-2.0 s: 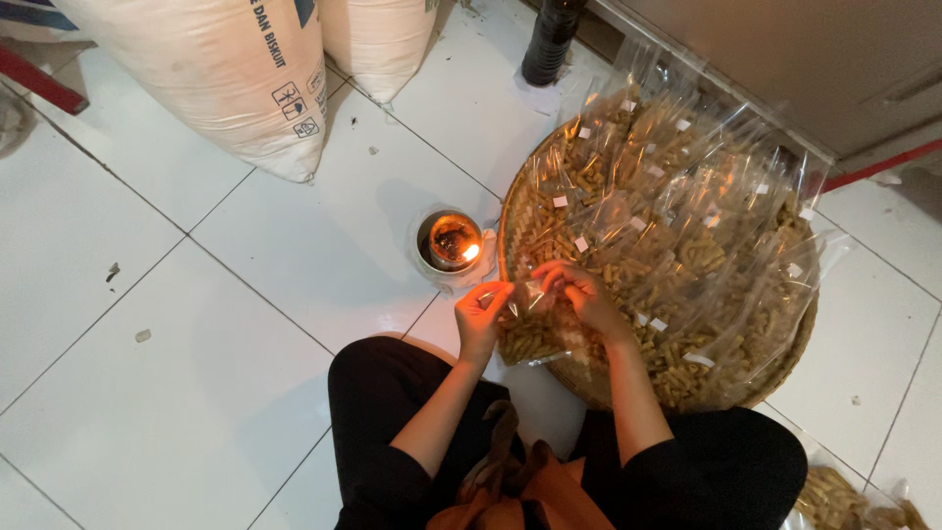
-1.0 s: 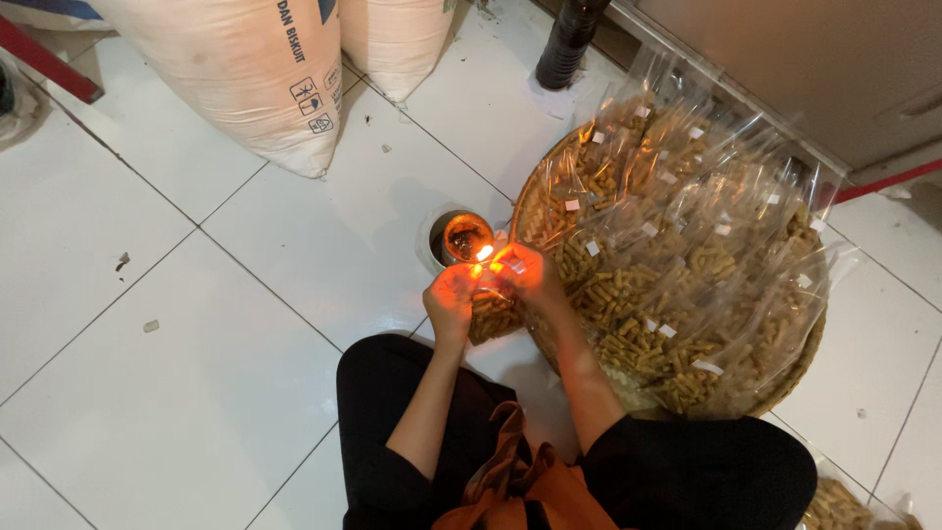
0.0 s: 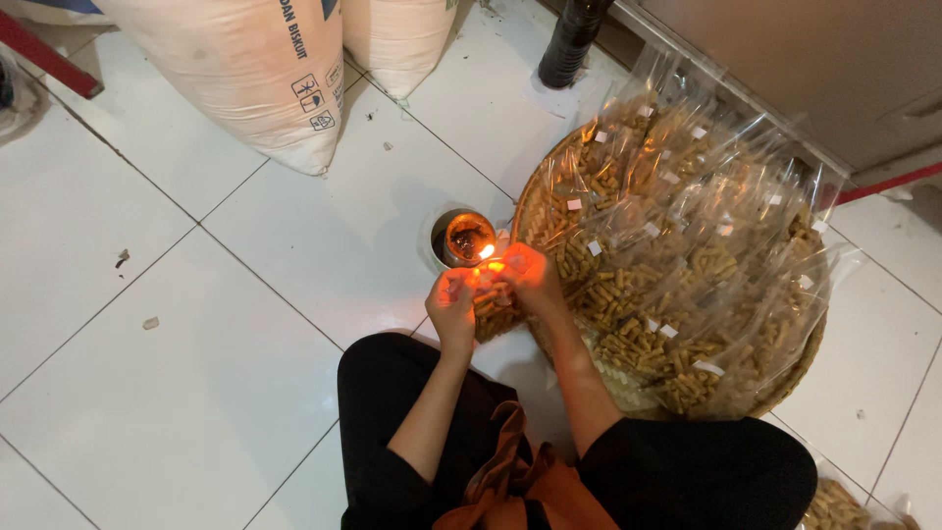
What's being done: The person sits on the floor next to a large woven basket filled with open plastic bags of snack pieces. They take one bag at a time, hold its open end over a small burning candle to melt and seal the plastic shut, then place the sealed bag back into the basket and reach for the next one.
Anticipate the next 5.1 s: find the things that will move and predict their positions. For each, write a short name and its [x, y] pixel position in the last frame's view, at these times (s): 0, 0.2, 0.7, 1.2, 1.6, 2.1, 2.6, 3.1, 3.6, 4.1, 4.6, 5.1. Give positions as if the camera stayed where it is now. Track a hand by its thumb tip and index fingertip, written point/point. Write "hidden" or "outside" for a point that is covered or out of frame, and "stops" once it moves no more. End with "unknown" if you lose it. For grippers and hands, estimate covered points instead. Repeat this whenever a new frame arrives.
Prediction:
clear plastic bag of snack sticks: [495, 306] [493, 304] [496, 305] [499, 306] [503, 307] [510, 303] [521, 298] [511, 300] stops
left hand: [473, 278]/[473, 275] [472, 277]/[472, 276] [475, 287]/[472, 285] [481, 297]/[480, 294] [485, 303]/[485, 301] [492, 307]/[492, 301] [502, 302]/[500, 299] [484, 279]/[485, 278] stops
right hand: [494, 266]/[496, 264] [492, 264]/[493, 265] [498, 267]/[491, 270] [494, 265]/[486, 274] [494, 267]/[487, 282] [522, 275]/[520, 251] [541, 276]/[541, 266] [526, 265]/[520, 270] [527, 260]/[520, 264] [525, 259]/[519, 259] [535, 268]/[530, 267] [542, 272]/[537, 269]

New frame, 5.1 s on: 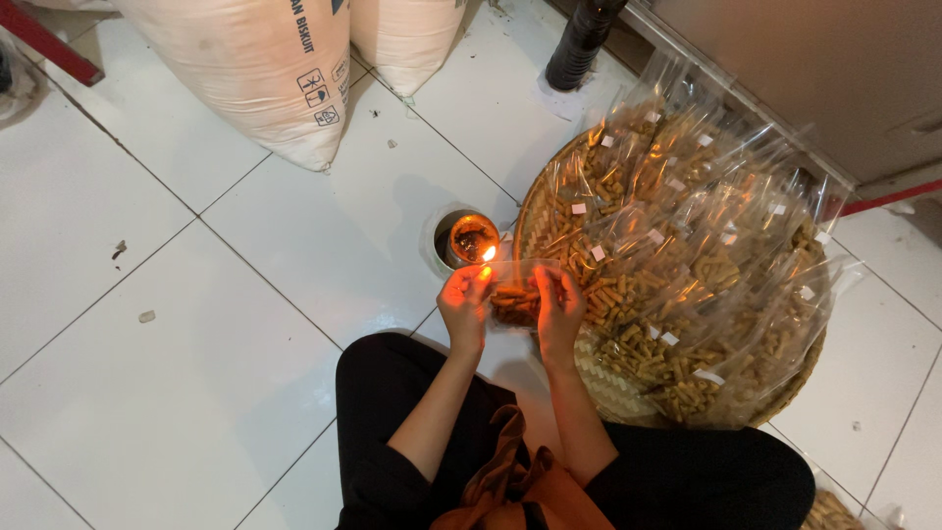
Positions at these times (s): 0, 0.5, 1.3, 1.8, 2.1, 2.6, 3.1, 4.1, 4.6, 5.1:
clear plastic bag of snack sticks: [514, 296] [516, 298] [522, 302] [525, 311] [529, 311] [647, 330] outside hidden hidden hidden
clear plastic bag of snack sticks: [637, 346] [637, 346] [637, 346] [637, 346] [637, 346] [638, 348] [639, 350] [639, 340] [583, 319] [578, 317]
left hand: [484, 272]/[487, 272] [485, 272]/[485, 271] [488, 273]/[488, 272] [504, 286]/[504, 284] [518, 299]/[515, 294] [549, 298]/[542, 292] [652, 324]/[640, 284] [599, 300]/[601, 292] [572, 342]/[571, 285] [558, 339]/[554, 319]
right hand: [543, 274]/[538, 271] [552, 278]/[546, 274] [559, 286]/[555, 280] [548, 285]/[566, 266] [535, 290]/[540, 287] [720, 341]/[720, 336] outside [654, 329]/[678, 286] [568, 353]/[570, 314] [610, 319]/[590, 287]

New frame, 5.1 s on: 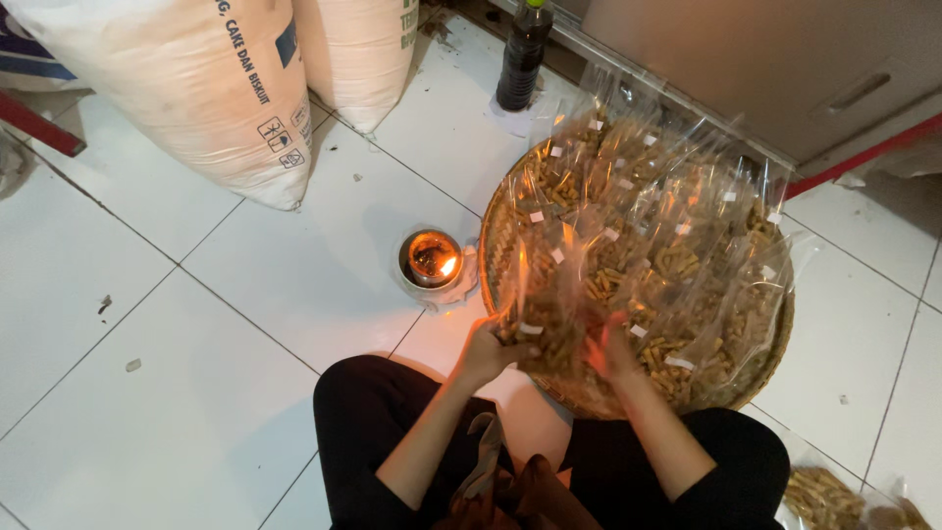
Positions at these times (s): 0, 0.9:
right hand: [583, 324]/[562, 295] [539, 350]/[538, 312]

